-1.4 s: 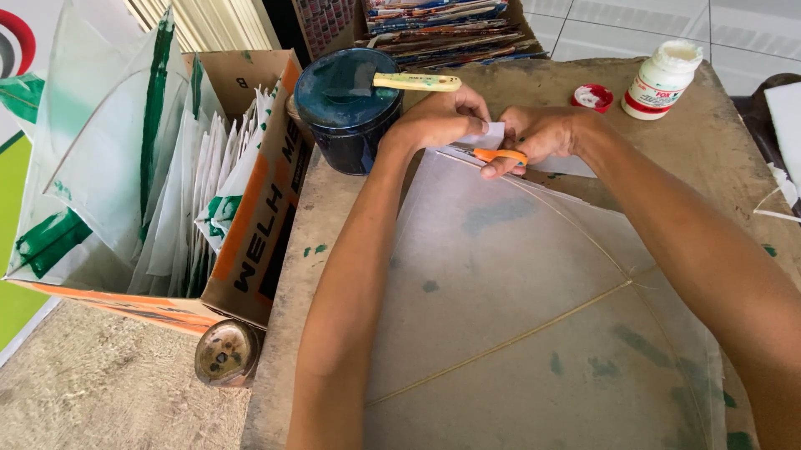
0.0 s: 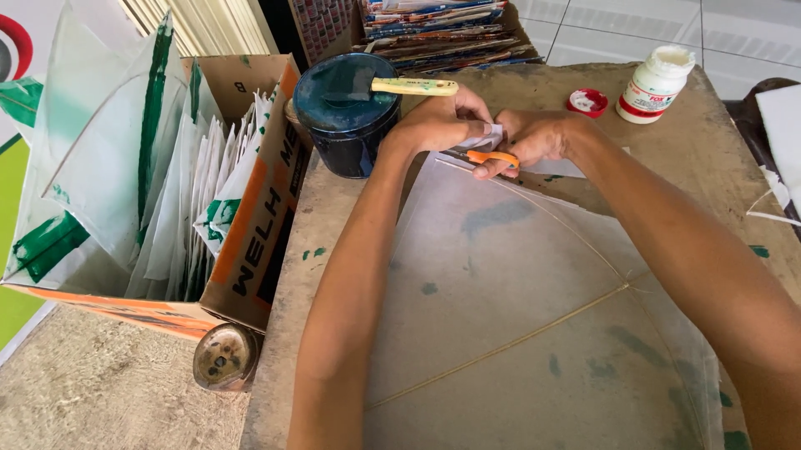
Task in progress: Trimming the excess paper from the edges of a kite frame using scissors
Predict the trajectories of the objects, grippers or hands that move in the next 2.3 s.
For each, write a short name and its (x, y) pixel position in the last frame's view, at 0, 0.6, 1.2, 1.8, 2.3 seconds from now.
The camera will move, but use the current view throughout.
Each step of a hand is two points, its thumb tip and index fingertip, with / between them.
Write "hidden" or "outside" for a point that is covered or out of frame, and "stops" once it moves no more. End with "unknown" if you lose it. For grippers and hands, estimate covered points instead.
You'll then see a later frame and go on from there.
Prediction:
orange-handled scissors: (479, 156) (501, 157) (601, 152) (680, 157) outside
white paper offcut strip: (492, 136) (494, 134) (542, 144) (627, 173) (742, 182)
left hand: (488, 126)/(491, 133) (484, 118)/(492, 120) (504, 142)/(501, 138) (623, 156)/(615, 148) (712, 159)/(730, 142)
right hand: (475, 179)/(498, 175) (499, 188)/(518, 174) (588, 186)/(600, 167) (658, 186)/(664, 185) (769, 189)/(780, 173)

